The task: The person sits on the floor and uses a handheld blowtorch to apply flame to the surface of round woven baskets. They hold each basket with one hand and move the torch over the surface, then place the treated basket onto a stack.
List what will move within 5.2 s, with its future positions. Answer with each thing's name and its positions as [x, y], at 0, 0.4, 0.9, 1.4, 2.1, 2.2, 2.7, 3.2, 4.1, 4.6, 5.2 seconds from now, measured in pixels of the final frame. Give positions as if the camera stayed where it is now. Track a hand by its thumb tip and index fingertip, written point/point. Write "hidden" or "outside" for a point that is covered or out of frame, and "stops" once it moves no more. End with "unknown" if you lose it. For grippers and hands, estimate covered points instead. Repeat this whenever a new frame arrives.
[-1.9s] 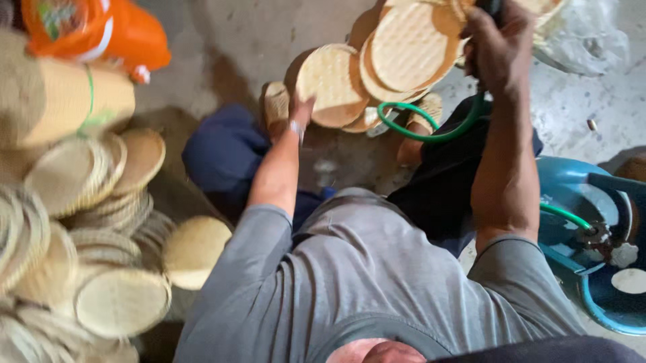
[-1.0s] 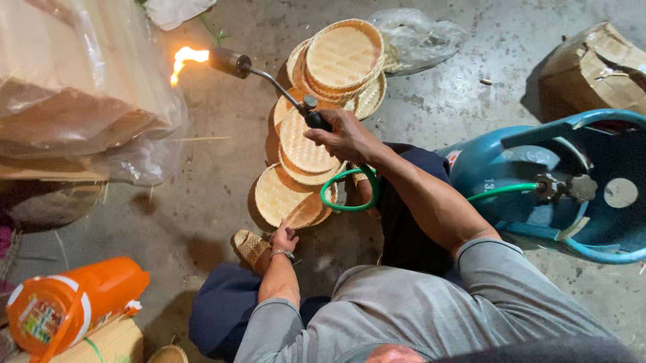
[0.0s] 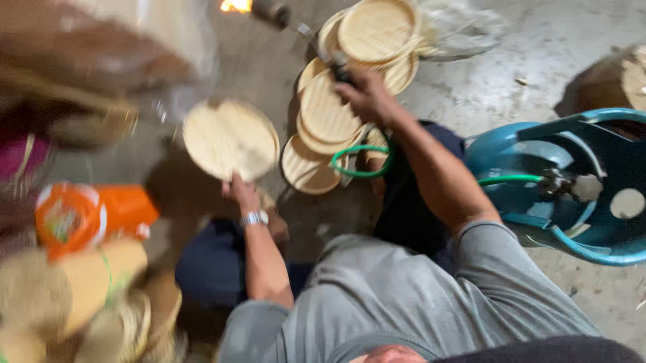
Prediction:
gas blowtorch with green hose: [311, 38] [310, 155] [307, 173] [321, 162] [299, 169] [310, 186] [274, 176] [321, 135] [290, 217] [302, 184] [289, 190]
round woven bamboo basket: [230, 141] [185, 136] [181, 155] [207, 154] [222, 149] [203, 152] [231, 152] [275, 166] [207, 164] [182, 177] [210, 164]
left hand: [235, 169]/[228, 161] [196, 184]/[191, 176] [183, 212]/[181, 203] [194, 215]/[194, 206] [211, 209]/[212, 200] [201, 213]/[200, 204] [235, 221]/[231, 210] [265, 229]/[245, 222] [183, 221]/[184, 212] [171, 238]/[169, 229] [195, 225]/[193, 216]
right hand: [334, 86]/[341, 93] [337, 176]/[348, 176] [337, 200]/[351, 207] [349, 192]/[362, 200] [330, 203]/[340, 202] [343, 212]/[355, 212] [309, 212]/[318, 201] [327, 181]/[335, 162] [339, 233]/[345, 225] [344, 217]/[352, 212] [331, 220]/[337, 216]

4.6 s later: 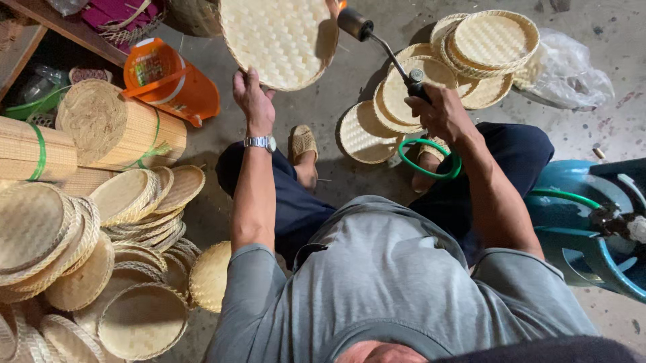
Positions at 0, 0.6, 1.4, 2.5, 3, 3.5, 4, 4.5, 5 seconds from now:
gas blowtorch with green hose: [392, 54] [380, 51] [417, 39] [473, 57] [442, 61] [431, 78] [417, 59] [467, 34] [447, 72]
round woven bamboo basket: [279, 33] [305, 37] [323, 83] [354, 73] [381, 40] [355, 33] [342, 26] [327, 24] [310, 17]
left hand: [251, 68]/[251, 62] [273, 69]/[274, 65] [295, 102]/[288, 83] [324, 64]/[325, 68] [335, 44]/[342, 37] [308, 37]/[313, 25] [291, 41]/[297, 28] [273, 40]/[275, 24] [260, 44]/[263, 27]
right hand: [410, 104]/[416, 107] [400, 97]/[403, 102] [422, 91]/[425, 100] [465, 102]/[460, 114] [466, 104]/[465, 116] [449, 114]/[453, 125] [443, 101]/[448, 112] [479, 75]/[480, 92] [465, 110]/[463, 127]

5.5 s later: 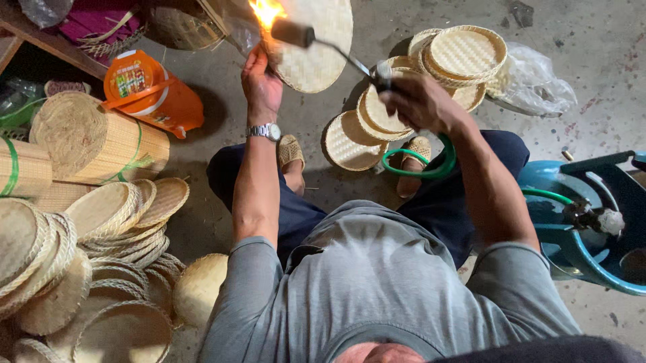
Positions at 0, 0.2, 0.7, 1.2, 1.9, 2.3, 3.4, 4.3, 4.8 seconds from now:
gas blowtorch with green hose: [350, 59] [377, 78] [353, 37] [365, 22] outside outside outside [394, 42] [399, 30]
round woven bamboo basket: [308, 38] [282, 34] [186, 61] hidden hidden hidden hidden hidden hidden
round woven bamboo basket: [355, 141] [355, 141] [355, 141] [355, 141] [355, 141] [355, 141] [360, 110] [283, 22] [303, 34]
left hand: [259, 49]/[264, 35] [240, 49]/[243, 33] [181, 82]/[174, 75] unknown
right hand: [387, 94]/[396, 107] [400, 109]/[409, 120] [377, 73]/[383, 86] [388, 58]/[394, 74] [433, 41]/[435, 49] [427, 10]/[432, 23] [433, 15]/[437, 26] [414, 76]/[421, 90] [410, 78]/[413, 87]

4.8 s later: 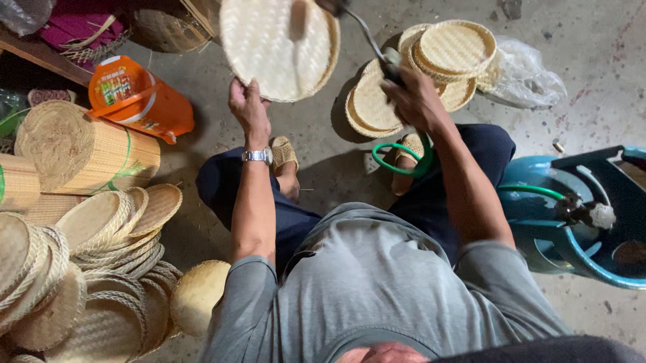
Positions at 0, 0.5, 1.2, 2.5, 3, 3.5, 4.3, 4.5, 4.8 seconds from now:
gas blowtorch with green hose: [370, 40] [349, 59] [416, 50] [356, 98] [375, 71] [345, 40] [352, 54] [401, 39] [384, 41]
round woven bamboo basket: [280, 43] [304, 69] [333, 91] [276, 42] [263, 40] [304, 54] [300, 66] [307, 80] [327, 97]
left hand: [254, 81]/[251, 74] [269, 98]/[268, 86] [311, 138]/[313, 127] [252, 78]/[248, 74] [234, 77]/[227, 68] [267, 85]/[262, 78] [261, 100]/[257, 90] [259, 107]/[263, 96] [281, 108]/[272, 94]
right hand: [384, 87]/[388, 96] [371, 109]/[377, 112] [382, 109]/[400, 103] [384, 128]/[390, 131] [397, 111]/[404, 120] [374, 84]/[377, 90] [373, 93]/[381, 97] [385, 82]/[399, 82] [369, 95]/[385, 89]

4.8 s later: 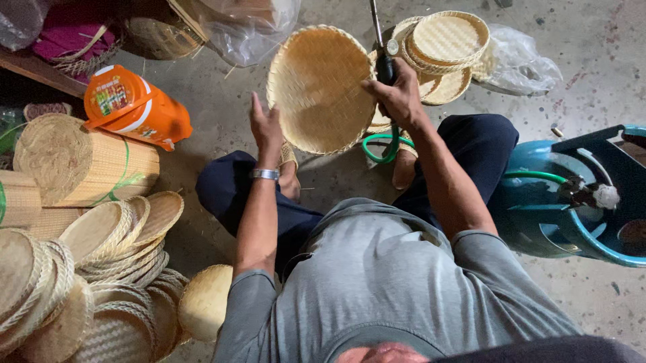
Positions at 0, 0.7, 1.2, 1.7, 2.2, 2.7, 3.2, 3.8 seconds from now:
gas blowtorch with green hose: [376, 26] [382, 49] [334, 80] [335, 57] [368, 65] [360, 92] [342, 109] [349, 88]
round woven bamboo basket: [322, 90] [311, 72] [288, 60] [282, 56] [254, 49] [244, 28] [238, 25] [273, 51]
left hand: [275, 102]/[265, 89] [285, 70]/[291, 67] [241, 66]/[249, 58] [230, 65]/[236, 55] [198, 67]/[208, 52] [207, 74]/[206, 51] [190, 59]/[197, 42] [234, 65]/[242, 54]
right hand: [364, 83]/[380, 77] [390, 97]/[392, 109] [375, 114]/[384, 130] [368, 98]/[375, 109] [391, 96]/[399, 113] [384, 119]/[394, 128] [377, 134]/[382, 139] [376, 114]/[384, 122]

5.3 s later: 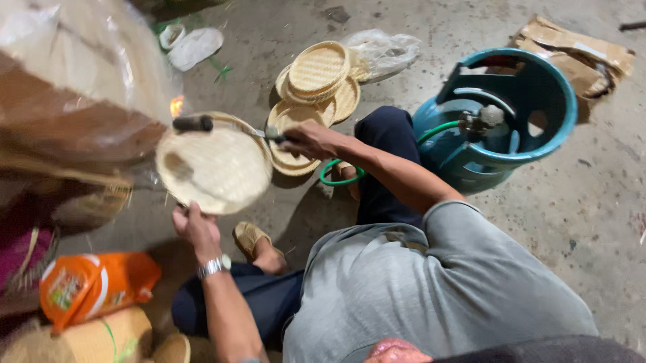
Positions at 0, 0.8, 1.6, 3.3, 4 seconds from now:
gas blowtorch with green hose: [240, 125] [214, 135] [248, 105] [196, 113] [285, 68]
round woven bamboo basket: [214, 163] [203, 145] [247, 162] hidden hidden
left hand: [195, 202]/[187, 199] [184, 192]/[176, 185] [258, 176]/[242, 164] outside [148, 248]/[114, 250]
right hand: [286, 147]/[295, 147] [261, 142]/[274, 143] [259, 139]/[271, 130] [238, 128]/[250, 135] [288, 84]/[296, 88]

